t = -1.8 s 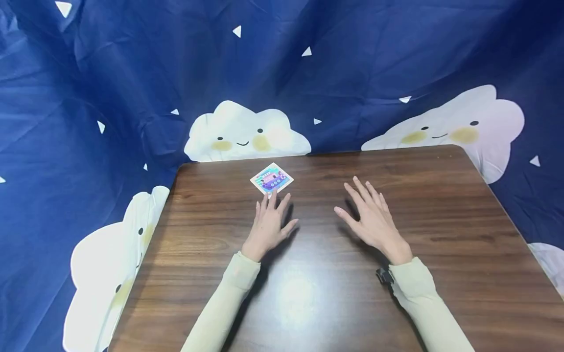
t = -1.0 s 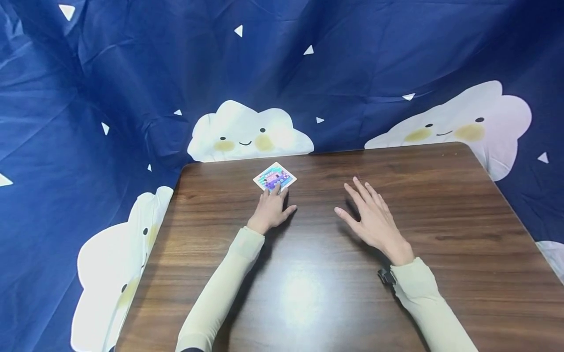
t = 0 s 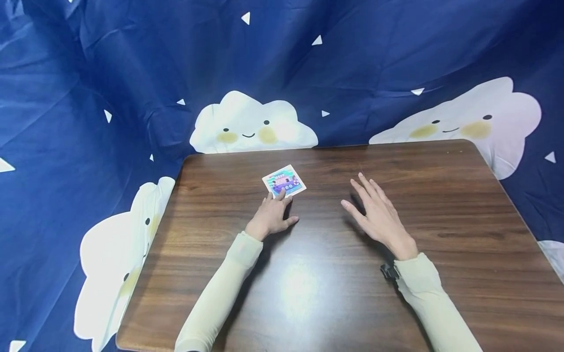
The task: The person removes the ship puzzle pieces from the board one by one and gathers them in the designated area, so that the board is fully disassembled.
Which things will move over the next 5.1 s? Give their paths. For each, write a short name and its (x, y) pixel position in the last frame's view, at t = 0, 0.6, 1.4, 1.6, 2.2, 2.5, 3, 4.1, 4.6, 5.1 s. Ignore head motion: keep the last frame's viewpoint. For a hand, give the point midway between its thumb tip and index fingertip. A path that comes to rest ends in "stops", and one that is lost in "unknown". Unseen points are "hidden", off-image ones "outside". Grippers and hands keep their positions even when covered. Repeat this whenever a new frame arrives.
square white puzzle board: (284, 183) (307, 203) (324, 220) (324, 220) (323, 221) stops
teal striped corner puzzle piece: (271, 180) (271, 180) (271, 180) (271, 180) (271, 180) (310, 211) (310, 209) (305, 191) (307, 187) (319, 183)
left hand: (301, 207) (315, 233) (327, 253) stops
right hand: (354, 191) (354, 195) (333, 204) (328, 204) (320, 206) (319, 207) (320, 206) (316, 187) (316, 182) (327, 178)

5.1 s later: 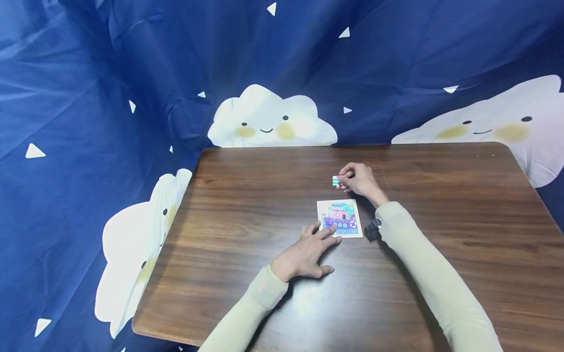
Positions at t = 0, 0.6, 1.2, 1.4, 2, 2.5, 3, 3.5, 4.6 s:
teal striped corner puzzle piece: (338, 182) (355, 184) stops
right hand: (346, 177) (363, 182) (368, 183) (367, 180) (344, 195) (336, 205) (334, 209) stops

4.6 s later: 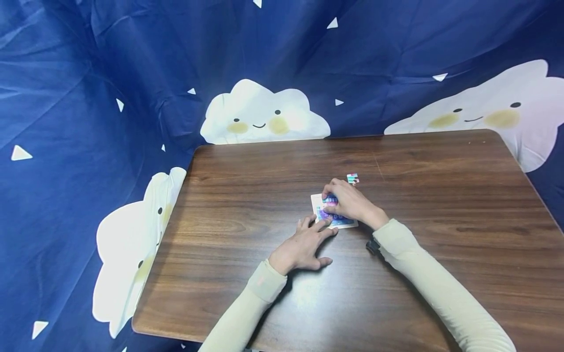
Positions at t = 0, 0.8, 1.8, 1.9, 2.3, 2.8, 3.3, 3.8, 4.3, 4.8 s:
blue and pink edge puzzle piece: (331, 199) (334, 197) (354, 182) (357, 180) (366, 177) (371, 177) stops
right hand: (331, 204) (337, 196) (361, 180) (363, 179) (373, 175) (377, 173) stops

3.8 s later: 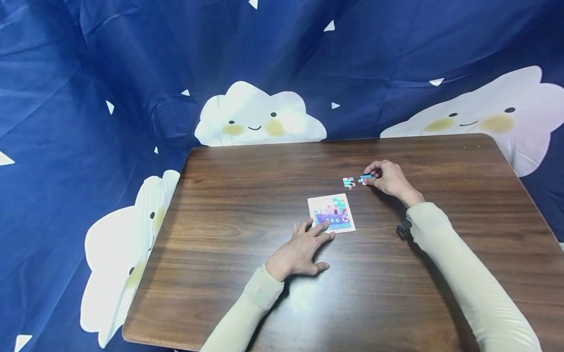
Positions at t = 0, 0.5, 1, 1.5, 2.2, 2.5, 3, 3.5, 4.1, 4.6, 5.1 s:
right hand: (371, 177) (373, 175) (374, 177) (365, 186) (345, 202) (345, 203) (345, 205) (346, 205) (346, 204) stops

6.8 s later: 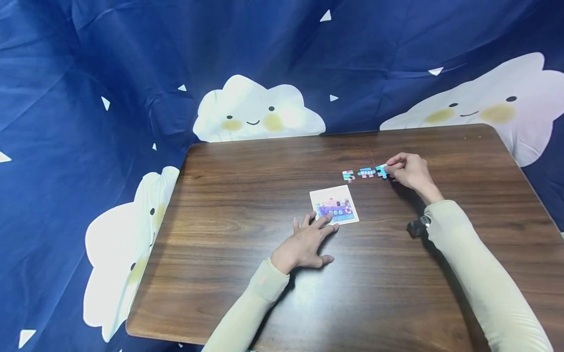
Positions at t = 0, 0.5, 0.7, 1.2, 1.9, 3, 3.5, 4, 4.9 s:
right hand: (392, 166) (394, 167) (394, 167) (394, 168) (386, 167) (333, 202) stops

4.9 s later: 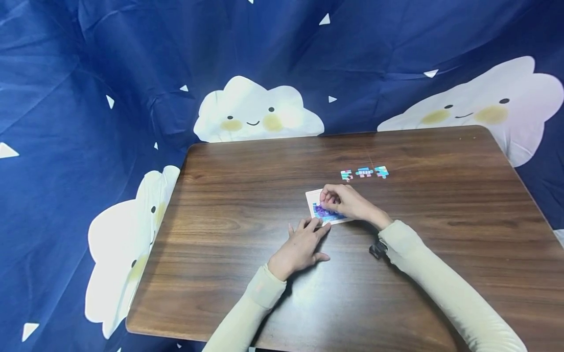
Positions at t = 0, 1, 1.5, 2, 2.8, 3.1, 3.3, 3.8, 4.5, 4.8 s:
purple edge puzzle piece: (323, 205) (351, 187) (351, 189) (351, 190) (350, 192) hidden hidden hidden hidden hidden
right hand: (329, 204) (360, 184) (361, 186) (360, 187) (355, 184) (346, 187) (343, 189) (338, 194) stops

